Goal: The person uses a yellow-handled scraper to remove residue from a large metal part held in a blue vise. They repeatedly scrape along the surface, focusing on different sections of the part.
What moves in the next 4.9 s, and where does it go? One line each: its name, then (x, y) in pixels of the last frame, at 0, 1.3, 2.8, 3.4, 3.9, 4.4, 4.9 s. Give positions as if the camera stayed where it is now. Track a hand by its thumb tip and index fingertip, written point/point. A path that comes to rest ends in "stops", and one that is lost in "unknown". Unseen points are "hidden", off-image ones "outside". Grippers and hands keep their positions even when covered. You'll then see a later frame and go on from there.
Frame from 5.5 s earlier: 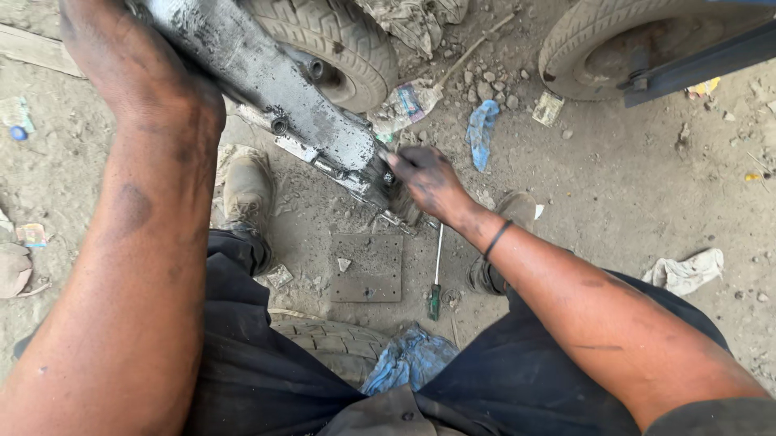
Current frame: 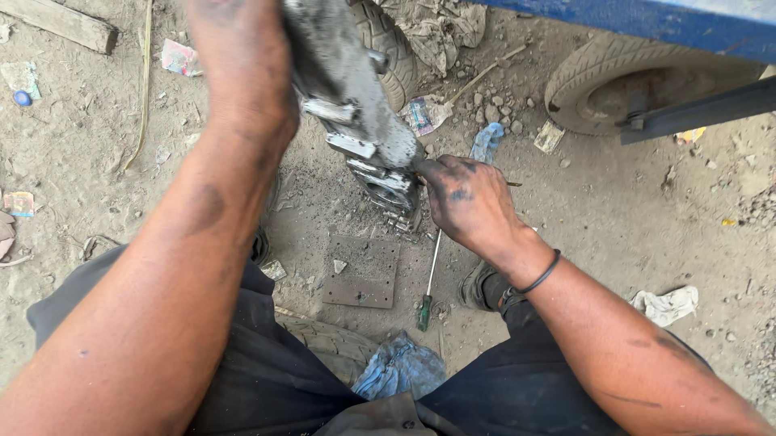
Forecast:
yellow scraper blade: hidden hidden (463, 198) (500, 154) (482, 157) (474, 160) (464, 174)
right hand: (441, 186)/(420, 167) (451, 169)/(442, 162) (445, 162)/(440, 119) (442, 148)/(436, 147) (430, 152)/(429, 145) (428, 146)/(417, 144) (432, 148)/(422, 139)

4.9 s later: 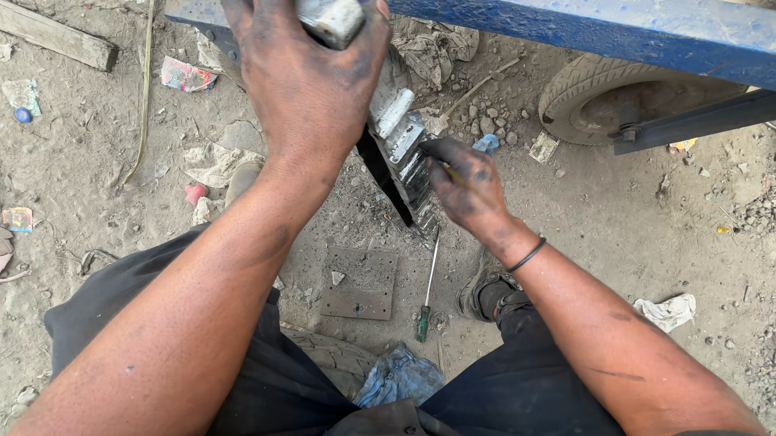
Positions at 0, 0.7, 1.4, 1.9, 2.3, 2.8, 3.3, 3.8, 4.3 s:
large silver metal engine casing: (388, 119) (383, 118) (387, 118) (385, 121) (391, 127) (392, 127) (395, 128) (397, 129) (403, 130)
yellow scraper blade: (463, 184) (466, 184) (476, 167) (475, 165) (472, 152) (478, 146) (483, 133) (486, 131) (501, 112)
left hand: (375, 11)/outside (367, 4)/outside (370, 4)/outside (376, 14)/outside (386, 18)/outside (389, 19)/outside (394, 22)/outside (394, 19)/outside (409, 19)/outside
right hand: (432, 158)/(423, 150) (423, 161)/(415, 152) (427, 149)/(419, 148) (429, 156)/(426, 149) (435, 151)/(431, 146) (428, 152)/(429, 150) (440, 152)/(435, 140) (439, 153)/(438, 141) (444, 143)/(440, 141)

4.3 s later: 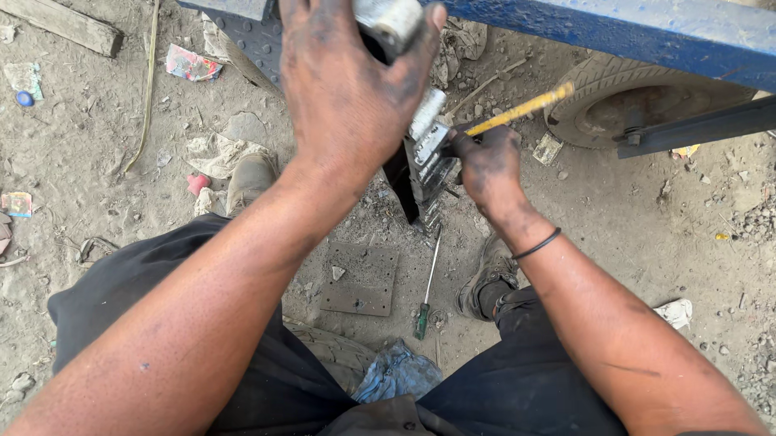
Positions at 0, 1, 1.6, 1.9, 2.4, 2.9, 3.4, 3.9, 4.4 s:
large silver metal engine casing: (421, 126) (419, 125) (406, 115) (406, 111) (407, 112) (413, 121) (416, 125) stops
yellow scraper blade: (512, 114) (498, 122) (496, 152) (458, 164) (491, 162) (502, 145) (521, 125) (495, 125) (495, 138)
left hand: (433, 14)/outside (430, 19)/outside (412, 7)/outside (403, 8)/outside (403, 11)/outside (419, 15)/outside (432, 23)/outside (426, 22)/outside (428, 31)/outside
right hand: (453, 142)/(449, 140) (437, 149)/(438, 147) (433, 157)/(434, 154) (431, 161)/(430, 155) (435, 158)/(434, 155) (446, 146)/(447, 144) (456, 136)/(453, 129) (442, 147)/(443, 142) (443, 153)/(445, 144)

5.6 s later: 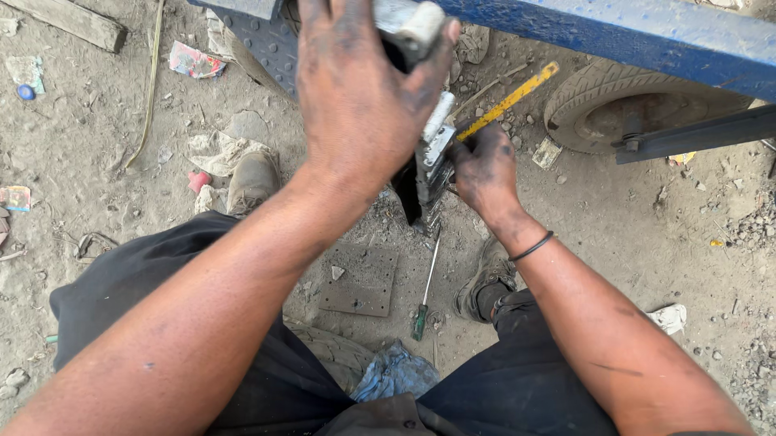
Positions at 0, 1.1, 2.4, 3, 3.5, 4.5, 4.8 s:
yellow scraper blade: (506, 104) (589, 109) (550, 98) (499, 118) (533, 112) (506, 119) (486, 126)
left hand: (443, 32)/outside (446, 37)/outside (435, 40)/outside (443, 35)/outside (453, 51)/outside (443, 39)/outside (439, 33)/outside
right hand: (454, 148)/(454, 140) (503, 124)/(499, 132) (478, 121)/(476, 139) (449, 151)/(445, 173) (471, 133)/(468, 151) (451, 149)/(444, 167) (442, 164)/(436, 177)

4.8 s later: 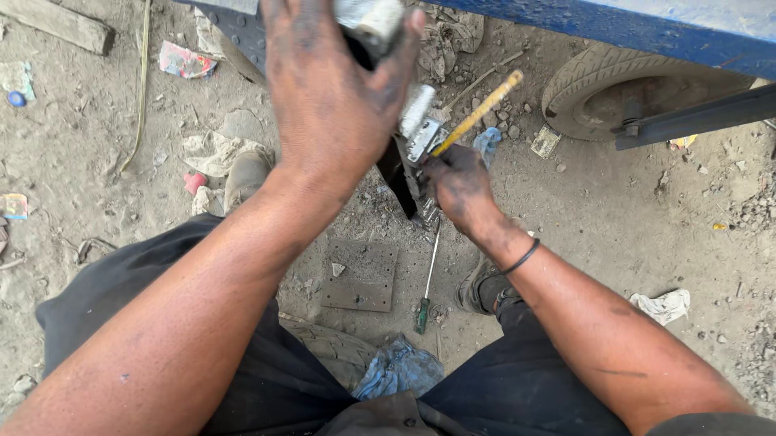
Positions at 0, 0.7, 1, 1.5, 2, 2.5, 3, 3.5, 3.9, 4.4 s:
large silver metal engine casing: (411, 121) (411, 120) (408, 115) (415, 114) (406, 116) (410, 112) (393, 102) (369, 91) stops
yellow scraper blade: (477, 115) (488, 121) (479, 137) (485, 143) (486, 124) (472, 136) (510, 153) (446, 177) (448, 169) (461, 172)
left hand: (416, 17)/outside (415, 21)/outside (413, 17)/outside (418, 20)/outside (410, 23)/outside (412, 14)/outside (385, 1)/outside outside outside outside
right hand: (433, 156)/(427, 169) (425, 152)/(433, 182) (422, 159)/(419, 181) (424, 162)/(419, 177) (426, 157)/(429, 183) (421, 156)/(430, 182) (436, 145)/(439, 156) (413, 139)/(414, 145) (423, 129)/(423, 139) (417, 136)/(422, 134)

